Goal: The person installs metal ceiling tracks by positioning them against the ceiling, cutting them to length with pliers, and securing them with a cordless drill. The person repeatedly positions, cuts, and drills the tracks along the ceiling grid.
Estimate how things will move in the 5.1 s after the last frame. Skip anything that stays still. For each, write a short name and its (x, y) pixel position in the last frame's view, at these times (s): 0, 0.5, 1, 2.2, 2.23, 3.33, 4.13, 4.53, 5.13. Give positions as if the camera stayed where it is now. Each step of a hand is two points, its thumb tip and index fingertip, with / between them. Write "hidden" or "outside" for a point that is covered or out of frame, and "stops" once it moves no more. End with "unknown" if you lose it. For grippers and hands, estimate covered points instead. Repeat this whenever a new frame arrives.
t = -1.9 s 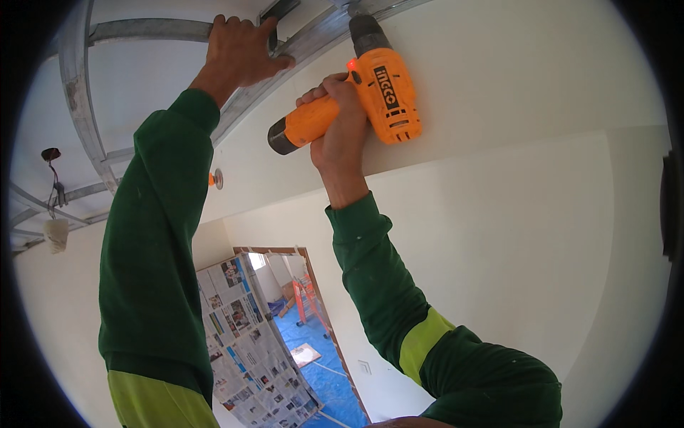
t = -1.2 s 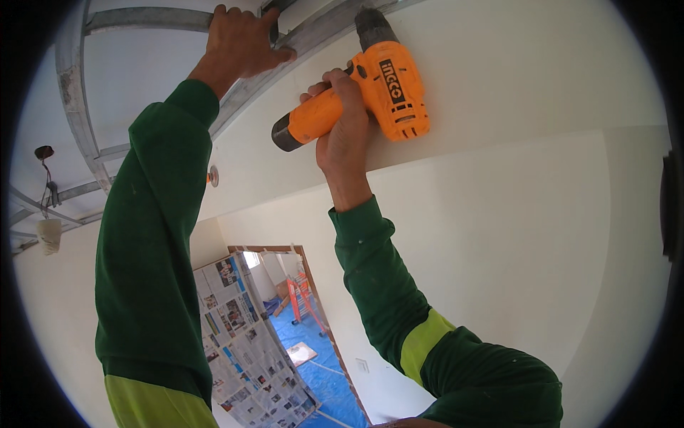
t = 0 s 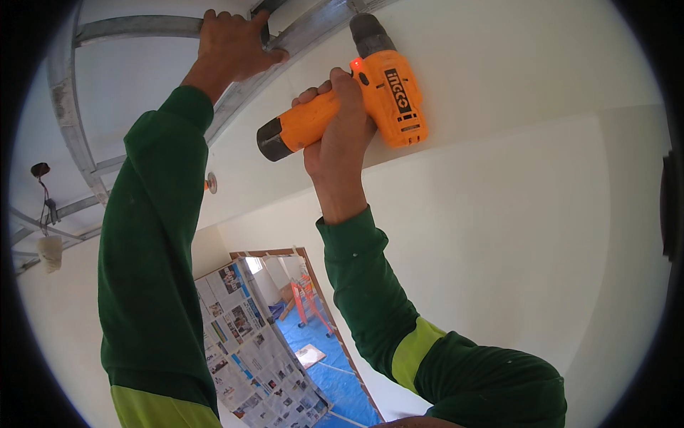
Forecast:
orange cordless drill: (372, 96) (375, 97) (370, 95) (414, 348) (417, 351) outside outside outside outside
left hand: (278, 58)/(263, 16) (282, 55)/(267, 14) (279, 54)/(265, 13) outside/(299, 406) outside/(299, 411) outside unknown
right hand: (337, 75)/(340, 78) (333, 77)/(342, 80) (332, 78)/(342, 79) (406, 360)/(405, 353) (407, 364)/(408, 358) outside outside outside outside

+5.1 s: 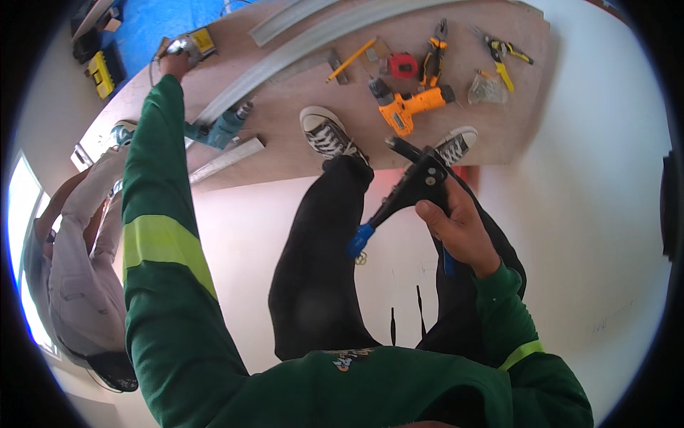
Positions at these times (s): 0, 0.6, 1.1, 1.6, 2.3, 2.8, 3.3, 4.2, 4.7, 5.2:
black rivet gun with blue handles: (417, 187) (404, 176) (402, 172) (411, 169) (422, 171) (418, 172) (420, 170) (404, 172) (403, 170) (418, 258)
left hand: (184, 57)/(180, 58) (179, 54)/(180, 59) (183, 55)/(182, 59) (168, 56)/(170, 55) (169, 61)/(173, 61) (179, 55)/(183, 53) (171, 59)/(173, 62) (183, 57)/(184, 59) (157, 65)/(153, 71) (268, 182)/(281, 181)
right hand: (418, 206)/(416, 181) (400, 195)/(407, 180) (398, 195)/(411, 175) (407, 187)/(415, 168) (416, 189)/(426, 169) (411, 196)/(422, 174) (413, 192)/(423, 171) (400, 193)/(413, 171) (400, 192)/(412, 170) (408, 261)/(401, 250)

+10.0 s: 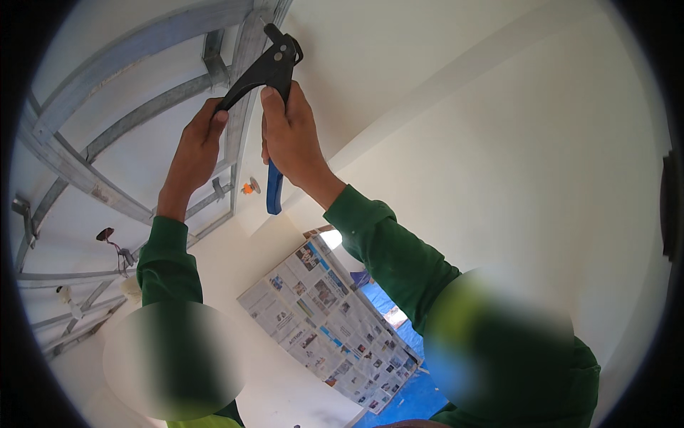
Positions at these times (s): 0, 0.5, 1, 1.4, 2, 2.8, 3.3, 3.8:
black rivet gun with blue handles: (268, 73) (262, 63) (263, 67) (264, 68) (262, 69) (259, 59) (216, 159) (248, 186)
left hand: (224, 108)/(226, 108) (223, 101)/(223, 102) (211, 79)/(206, 50) (243, 24)/outside (242, 23)/outside (216, 91)/(203, 80) (201, 95)/(203, 102) (205, 78)/(200, 102)
right hand: (266, 85)/(271, 103) (257, 80)/(266, 90) (254, 87)/(267, 90) (258, 88)/(269, 87) (254, 93)/(268, 92) (255, 77)/(260, 88) (231, 49)/(221, 66) (241, 54)/(227, 67)

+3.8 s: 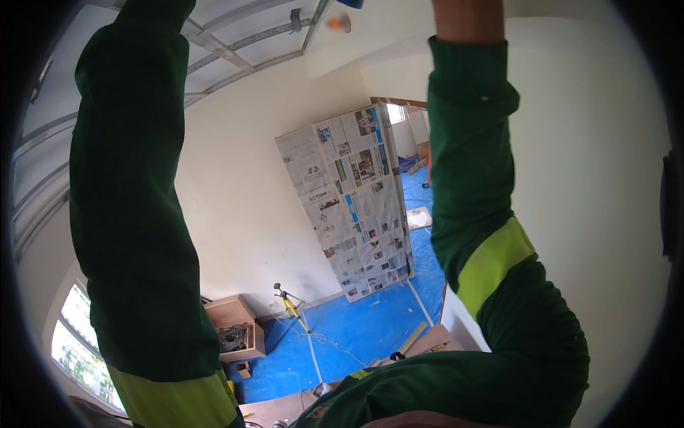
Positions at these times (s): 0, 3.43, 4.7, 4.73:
black rivet gun with blue handles: (351, 3) (420, 212) (350, 399) (350, 399)

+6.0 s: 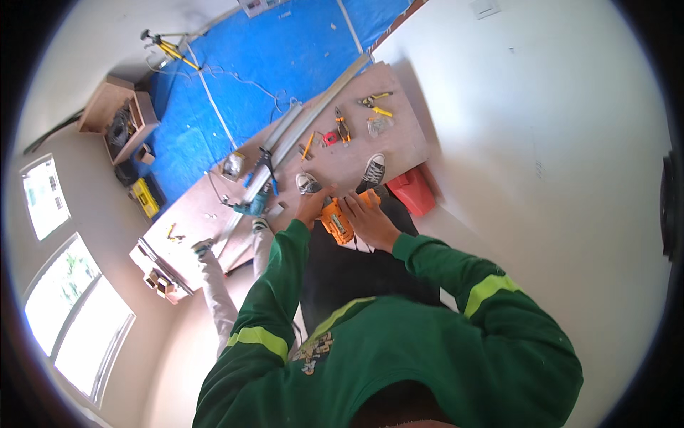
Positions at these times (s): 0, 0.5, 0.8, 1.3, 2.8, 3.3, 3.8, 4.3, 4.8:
orange cordless drill: (341, 217) (307, 321) (323, 348) (309, 290) hidden hidden hidden hidden hidden
left hand: (333, 186)/(330, 191) (282, 185)/(311, 171) (251, 180)/(308, 163) (205, 81)/(252, 67) unknown
right hand: (355, 220)/(341, 199) (328, 230)/(319, 198) (335, 211)/(323, 183) (328, 148)/(312, 117) unknown

